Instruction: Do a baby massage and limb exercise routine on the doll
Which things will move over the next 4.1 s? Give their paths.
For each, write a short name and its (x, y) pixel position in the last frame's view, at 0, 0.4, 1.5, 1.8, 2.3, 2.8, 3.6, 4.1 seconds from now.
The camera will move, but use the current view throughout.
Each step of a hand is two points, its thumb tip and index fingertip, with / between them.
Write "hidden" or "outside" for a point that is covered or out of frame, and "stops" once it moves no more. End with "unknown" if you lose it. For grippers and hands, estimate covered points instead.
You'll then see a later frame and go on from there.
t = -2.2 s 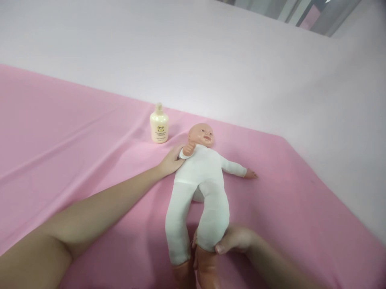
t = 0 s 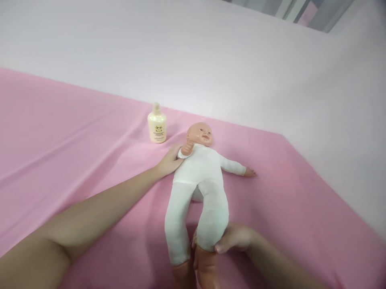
left hand: (189, 156)/(191, 152) (188, 156)/(191, 152) (189, 159)/(193, 153) (183, 161)/(193, 155) (186, 150)/(185, 144) (188, 161)/(195, 154) (177, 145)/(175, 141) (184, 159)/(195, 153)
right hand: (217, 257)/(195, 252) (217, 256)/(194, 249) (217, 237)/(196, 243) (223, 202)/(205, 216) (224, 256)/(204, 258) (232, 203)/(212, 217) (232, 281)/(202, 264) (238, 226)/(212, 239)

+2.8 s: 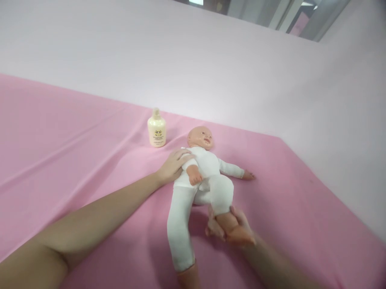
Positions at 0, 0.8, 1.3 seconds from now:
left hand: (188, 164)/(194, 157) (176, 149)/(175, 144) (184, 163)/(195, 157)
right hand: (232, 206)/(213, 221) (235, 285)/(204, 269) (239, 229)/(213, 243)

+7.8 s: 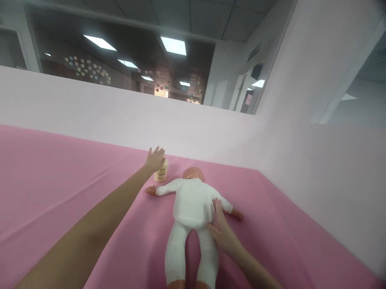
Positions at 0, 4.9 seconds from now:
left hand: (168, 159)/(170, 154) (191, 188)/(189, 193)

